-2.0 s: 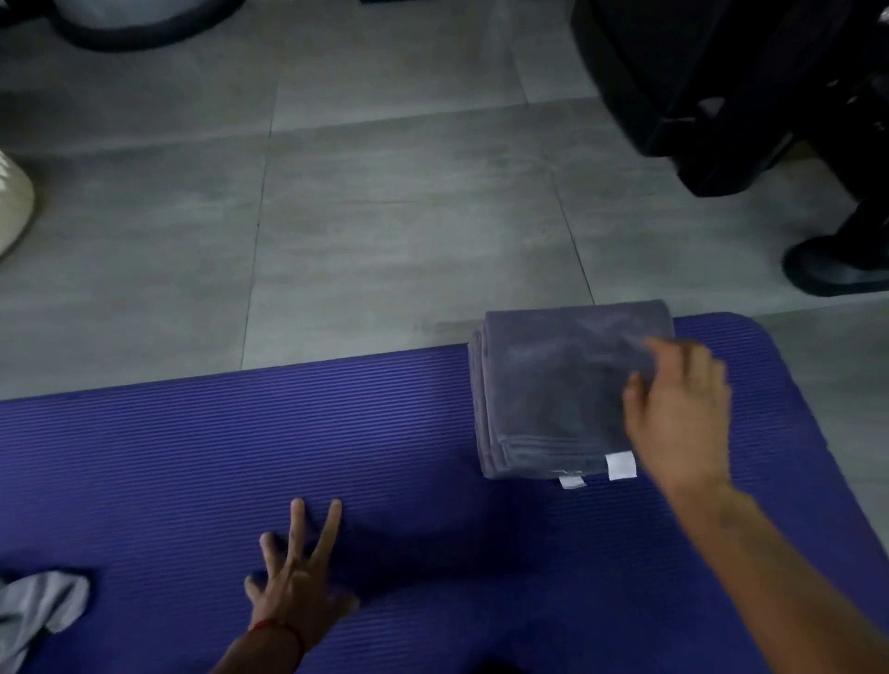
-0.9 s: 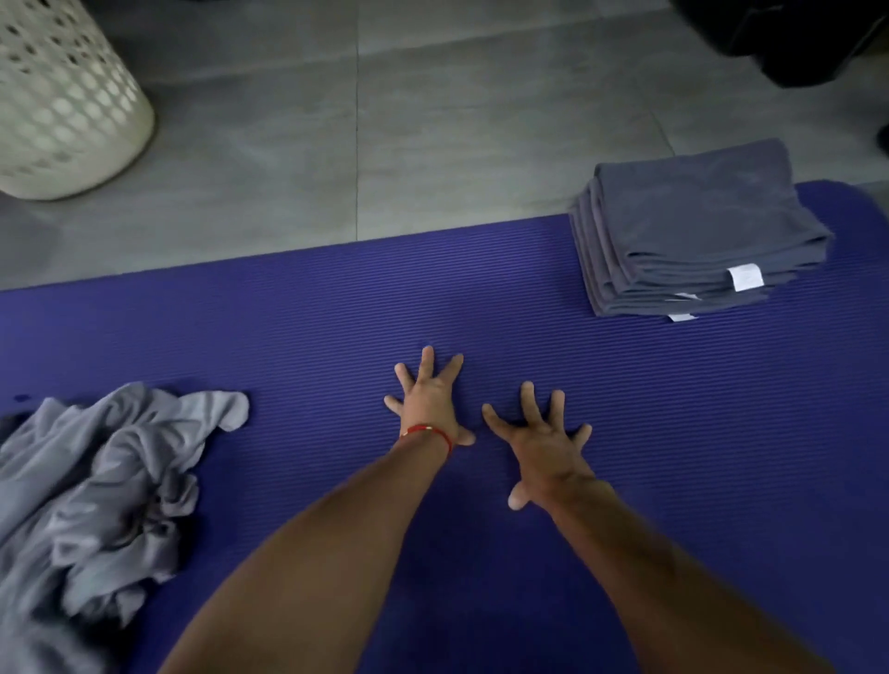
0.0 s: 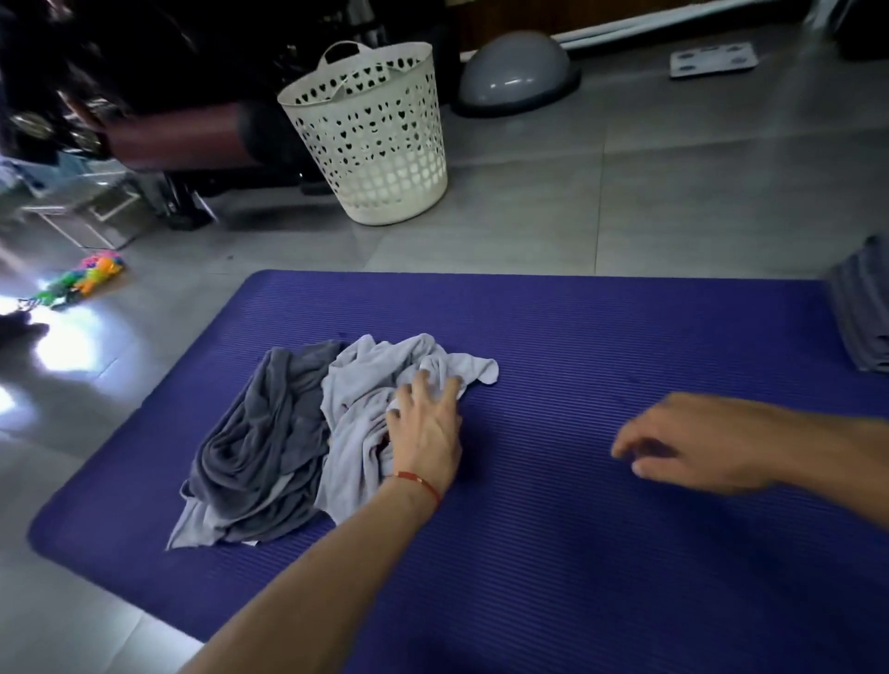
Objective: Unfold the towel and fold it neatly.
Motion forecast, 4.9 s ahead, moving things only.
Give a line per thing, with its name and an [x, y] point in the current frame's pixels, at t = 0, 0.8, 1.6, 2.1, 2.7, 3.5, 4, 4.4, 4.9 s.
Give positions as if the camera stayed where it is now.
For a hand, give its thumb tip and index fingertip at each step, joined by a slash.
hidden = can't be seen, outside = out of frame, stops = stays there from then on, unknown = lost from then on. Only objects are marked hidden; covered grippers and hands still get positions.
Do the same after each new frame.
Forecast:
light gray towel: [364, 452] [668, 510] [675, 554] [642, 551] [679, 634] [698, 634] [769, 630] [794, 643] outside
left hand: [450, 418]/[453, 388] [598, 458]/[597, 439] [458, 507]/[484, 452] [362, 396]/[375, 346] [604, 607]/[641, 599] [566, 528]/[568, 506] [651, 539]/[634, 504] [741, 530]/[709, 540] [886, 170]/[877, 196]
right hand: [625, 463]/[604, 454] [768, 529]/[782, 514] [760, 657]/[674, 565] [650, 570]/[606, 504] [756, 601]/[744, 614] [637, 528]/[625, 518] outside outside outside

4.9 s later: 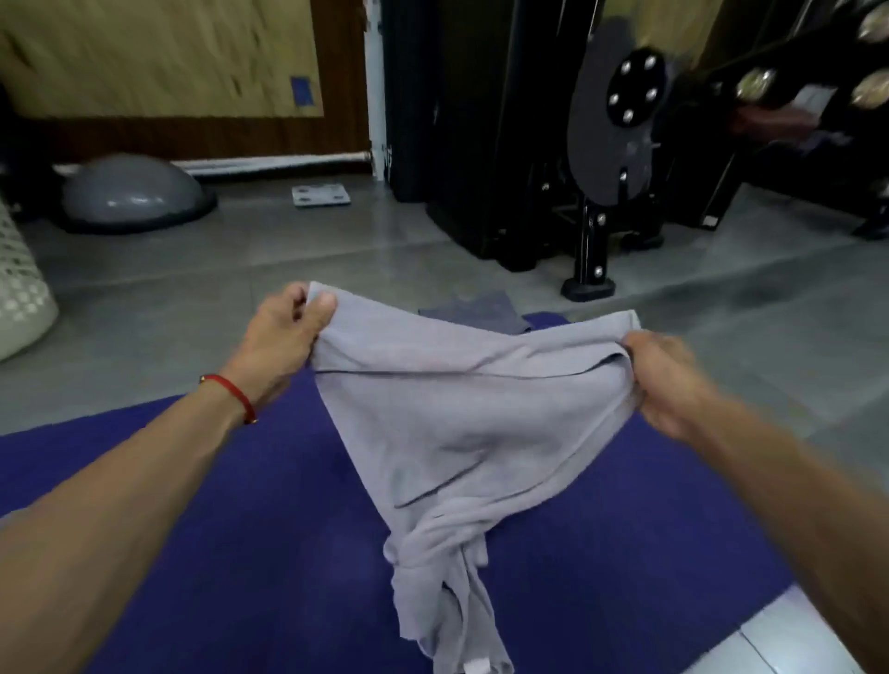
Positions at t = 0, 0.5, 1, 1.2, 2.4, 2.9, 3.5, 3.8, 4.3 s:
light gray towel: [458, 438] [261, 69] outside [262, 126] [579, 495] [522, 473] [515, 502] [504, 508] [429, 590]
left hand: [332, 295]/[337, 308] outside outside outside [618, 427]/[619, 404] [358, 544]/[358, 507] [333, 558]/[368, 501] [375, 613]/[374, 582] outside
right hand: [615, 344]/[595, 345] outside outside outside [750, 510]/[770, 500] [535, 531]/[512, 513] outside/[482, 641] [517, 660]/[510, 654] [309, 559]/[294, 517]

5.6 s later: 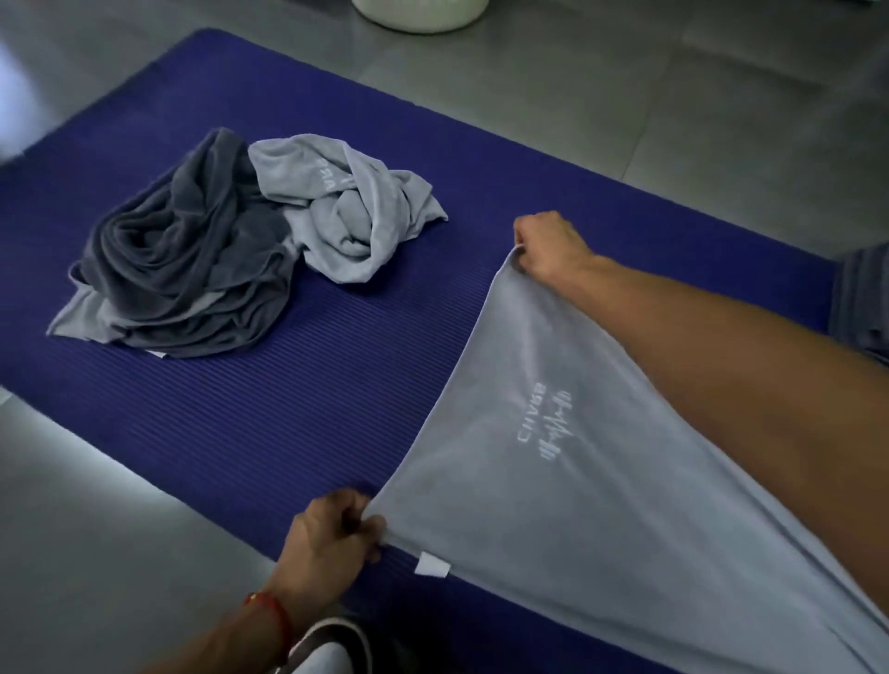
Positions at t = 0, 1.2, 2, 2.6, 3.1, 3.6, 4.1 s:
light gray towel: [611, 521] [611, 514] [673, 521] [697, 520] [757, 534] [755, 543] [717, 548]
left hand: [372, 520]/[375, 530] [322, 469]/[324, 447] [531, 621]/[552, 631] [576, 667]/[614, 662] [739, 602]/[772, 572] [725, 596]/[759, 561] [623, 555]/[673, 531]
right hand: [533, 253]/[528, 252] [492, 393]/[471, 362] outside outside outside outside [778, 652]/[784, 587]

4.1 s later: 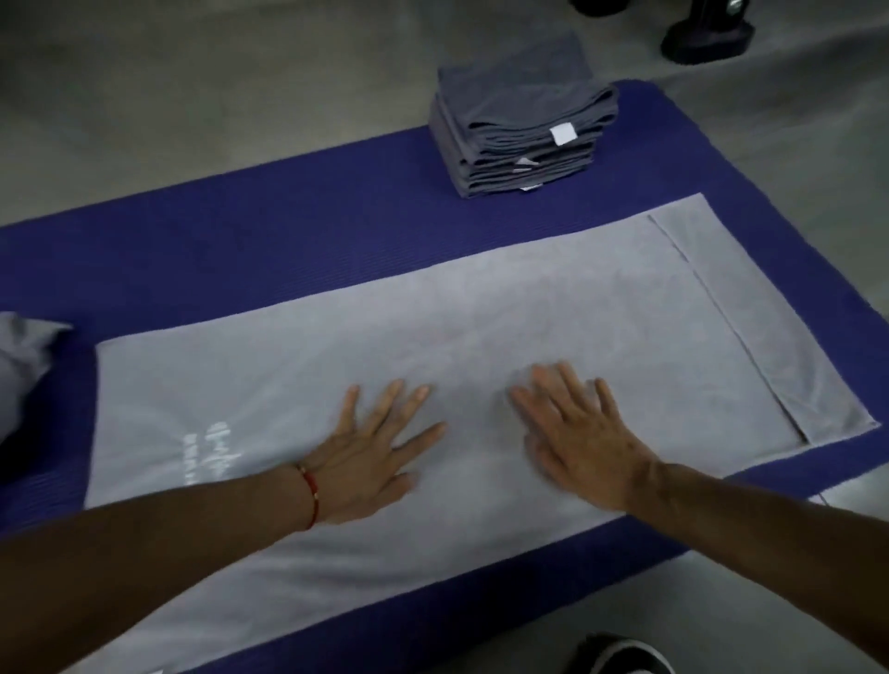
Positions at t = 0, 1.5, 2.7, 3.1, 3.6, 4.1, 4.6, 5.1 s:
light gray towel: [465, 403] [437, 419] [643, 342] [673, 352] [657, 336] [678, 323] [492, 68] outside
left hand: [415, 470]/[436, 418] [154, 349]/[143, 340] [715, 151]/[724, 159] [697, 194]/[694, 202] [732, 163]/[728, 171] [627, 83]/[638, 67] outside outside
right hand: [534, 439]/[523, 387] [235, 544]/[223, 539] [883, 430]/[859, 440] [869, 416]/[878, 420] [861, 416]/[860, 429] outside outside outside

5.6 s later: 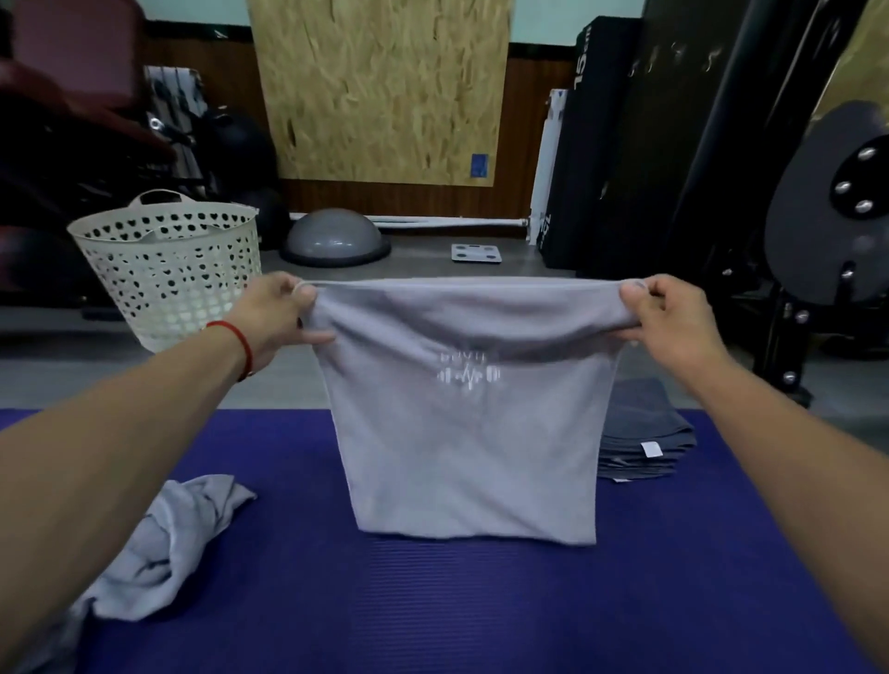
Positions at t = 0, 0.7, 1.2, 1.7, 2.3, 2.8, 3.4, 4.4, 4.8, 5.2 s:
light gray towel: [469, 406] [453, 602] outside outside outside outside outside [447, 632] outside outside
left hand: [314, 287]/[311, 298] outside outside [347, 504]/[344, 514] [341, 499]/[337, 499] [390, 572]/[380, 533] outside [292, 644]/[308, 650] outside [300, 651]/outside
right hand: [627, 285]/[621, 297] outside outside [539, 508]/[553, 495] [547, 503]/[558, 500] [519, 583]/[527, 541] outside [601, 632]/[586, 645] outside [599, 625]/[596, 649]

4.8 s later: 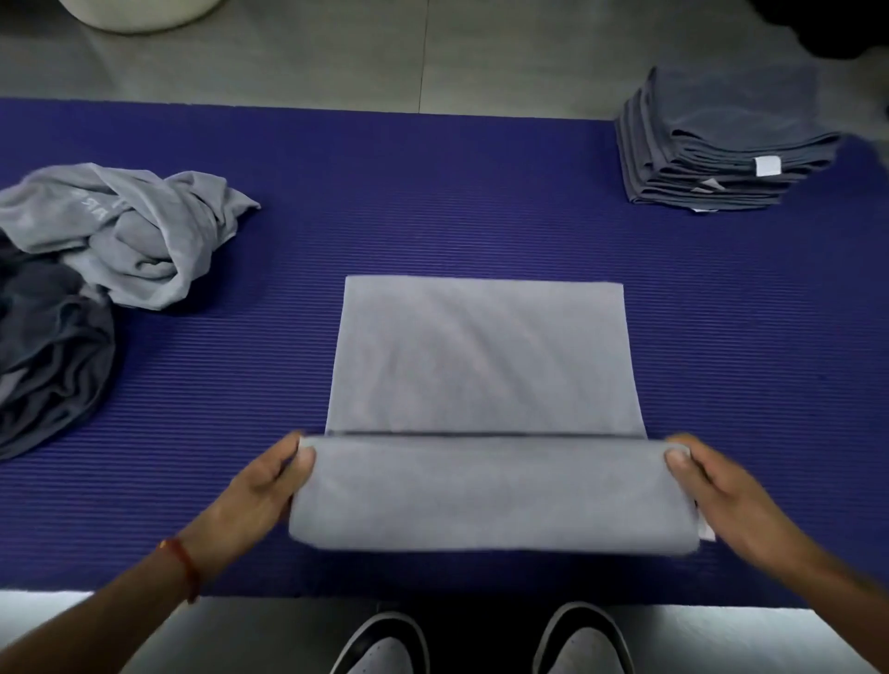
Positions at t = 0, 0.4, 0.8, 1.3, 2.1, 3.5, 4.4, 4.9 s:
light gray towel: [489, 424] [489, 404] [486, 391] [488, 391] [459, 384] [401, 389] [493, 337] [515, 140]
left hand: [315, 450]/[319, 469] [326, 340]/[330, 361] [352, 325]/[342, 336] [332, 409]/[327, 370] [502, 343]/[518, 341] [374, 343]/[334, 269] [438, 311]/[433, 309] [461, 150]/[433, 130]
right hand: [667, 447]/[652, 462] [656, 338]/[646, 359] [614, 338]/[626, 352] [608, 379]/[634, 399] [530, 332]/[534, 319] [446, 327]/[455, 313] [555, 307]/[549, 288] [577, 146]/[600, 129]

